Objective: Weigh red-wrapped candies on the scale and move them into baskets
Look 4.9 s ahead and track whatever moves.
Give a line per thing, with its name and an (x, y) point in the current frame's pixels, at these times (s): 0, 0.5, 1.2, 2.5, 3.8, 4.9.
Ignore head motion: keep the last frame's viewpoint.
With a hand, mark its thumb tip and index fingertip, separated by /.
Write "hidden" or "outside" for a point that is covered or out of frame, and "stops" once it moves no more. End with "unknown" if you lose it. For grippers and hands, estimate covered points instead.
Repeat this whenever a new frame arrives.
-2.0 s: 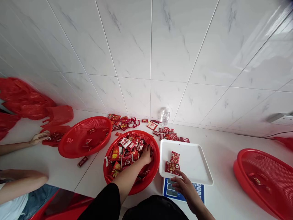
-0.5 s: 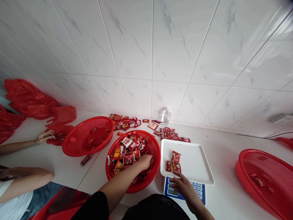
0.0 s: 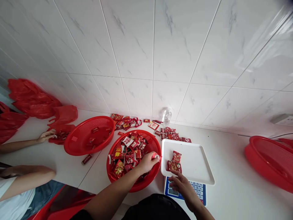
red candy with round white logo: (156, 157) (165, 168) (167, 169) (185, 164) (189, 167) (189, 167)
dark red patterned candy: hidden (162, 180) (162, 178) (162, 169) (171, 156) (171, 156)
left hand: (160, 158)/(159, 159) (171, 173)/(168, 176) (170, 173)/(169, 172) (165, 176)/(165, 167) (152, 170)/(152, 158) (152, 162)/(153, 157)
right hand: (172, 174)/(170, 171) (171, 176)/(168, 180) (173, 174)/(170, 177) (186, 167)/(189, 166) (177, 165)/(181, 160) (176, 176)/(175, 171)

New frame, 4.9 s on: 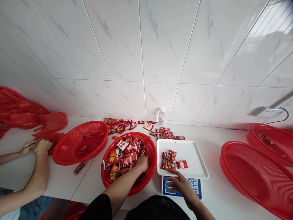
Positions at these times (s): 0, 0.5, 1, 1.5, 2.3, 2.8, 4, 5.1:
bright red wrapped candy: hidden (146, 158) (155, 166) (163, 172) (163, 174) (163, 172) (162, 171) (160, 167)
left hand: (149, 164)/(149, 159) (146, 161)/(147, 158) (156, 162)/(154, 160) (164, 169)/(163, 169) (164, 171)/(160, 172) (165, 171)/(164, 174) (164, 171)/(164, 172) (157, 165)/(156, 164)
right hand: (171, 175)/(170, 171) (170, 174)/(169, 170) (167, 175)/(165, 171) (166, 174)/(167, 180) (164, 176)/(165, 184) (165, 175)/(165, 182) (164, 177)/(165, 180) (180, 163)/(180, 159)

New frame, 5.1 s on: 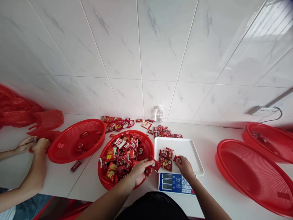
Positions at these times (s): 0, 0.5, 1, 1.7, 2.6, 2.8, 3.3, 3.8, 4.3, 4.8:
bright red wrapped candy: (156, 165) (158, 166) (158, 165) (175, 153) (178, 154) stops
small dark red candy: (148, 171) (149, 171) (149, 171) (152, 172) (164, 172) (171, 166) (175, 161) (171, 160) stops
left hand: (154, 163)/(153, 162) (155, 163)/(154, 163) (156, 163)/(155, 162) (156, 162)/(155, 165) (166, 180)/(165, 175) (163, 179)/(163, 170) (162, 179)/(161, 171) (165, 178)/(164, 169) (165, 175)/(164, 172) (163, 171)/(161, 173)
right hand: (177, 161)/(177, 157) (177, 162)/(177, 155) (175, 161)/(174, 157) (178, 156)/(176, 153) (163, 174)/(162, 173) (170, 166)/(169, 166) (174, 163)/(176, 156) (163, 174)/(161, 176) (162, 175)/(163, 178) (161, 176)/(162, 180)

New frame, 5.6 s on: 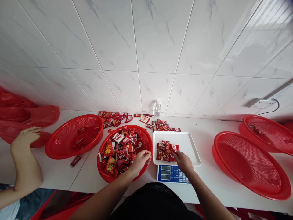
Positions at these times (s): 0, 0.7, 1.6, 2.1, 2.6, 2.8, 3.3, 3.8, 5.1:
handful of red candies: hidden (165, 148) (168, 145) (199, 141) (236, 159) (243, 169) stops
red and gold candy: hidden hidden hidden (168, 144) (168, 144) (168, 144) (165, 147) (209, 142) hidden
red candy with round emblem: hidden hidden hidden (175, 156) (175, 156) (175, 156) (170, 148) (214, 146) hidden
left hand: (151, 154)/(152, 156) (149, 155)/(151, 157) (149, 155)/(150, 155) (153, 153)/(153, 154) (153, 152)/(153, 152) (151, 153)/(151, 153) (146, 156)/(146, 157) (146, 157)/(148, 151) (144, 157)/(146, 146)
right hand: (174, 153)/(174, 156) (159, 157)/(160, 143) (168, 142)/(169, 141) (204, 138)/(201, 142) (242, 148)/(250, 154) (191, 146)/(196, 141) (165, 149)/(164, 145) (209, 143)/(210, 143) (177, 162)/(175, 156)

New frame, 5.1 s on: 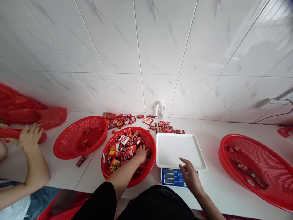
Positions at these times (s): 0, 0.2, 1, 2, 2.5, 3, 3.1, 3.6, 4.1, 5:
red wrapped candy: hidden hidden hidden hidden (146, 147) (162, 146) (166, 147) (171, 149) (169, 151) (169, 151)
left hand: (147, 159)/(150, 148) (148, 157)/(150, 151) (147, 140)/(145, 142) (148, 159)/(149, 147) (145, 152)/(146, 146) (166, 148)/(164, 143) (168, 148)/(167, 142) (169, 147)/(169, 140) (146, 157)/(147, 149) (146, 147)/(147, 148)
right hand: (181, 165)/(179, 159) (176, 168)/(174, 163) (178, 169)/(176, 164) (178, 170)/(176, 165) (178, 171)/(175, 166) (177, 170)/(175, 165) (178, 171)/(176, 166) (182, 166)/(180, 159) (174, 161)/(174, 152) (179, 169)/(177, 162)

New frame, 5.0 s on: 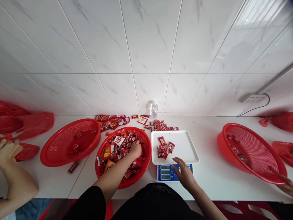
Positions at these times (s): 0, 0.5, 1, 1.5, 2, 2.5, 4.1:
dark red wrapped candy: hidden (163, 165) (171, 157) (169, 156) (167, 159) (167, 159) hidden
handful of red candies: hidden hidden hidden (165, 152) (163, 153) (163, 152) (232, 150)
left hand: (141, 147)/(142, 148) (159, 167)/(161, 168) (163, 159)/(165, 150) (145, 154)/(146, 150) (141, 163)/(142, 156) (142, 155)/(143, 152) (143, 162)/(144, 160)
right hand: (174, 165)/(172, 159) (164, 168)/(162, 166) (175, 158)/(176, 152) (173, 154)/(172, 152) (159, 145)/(159, 139) (168, 154)/(166, 149) (232, 147)/(237, 148)

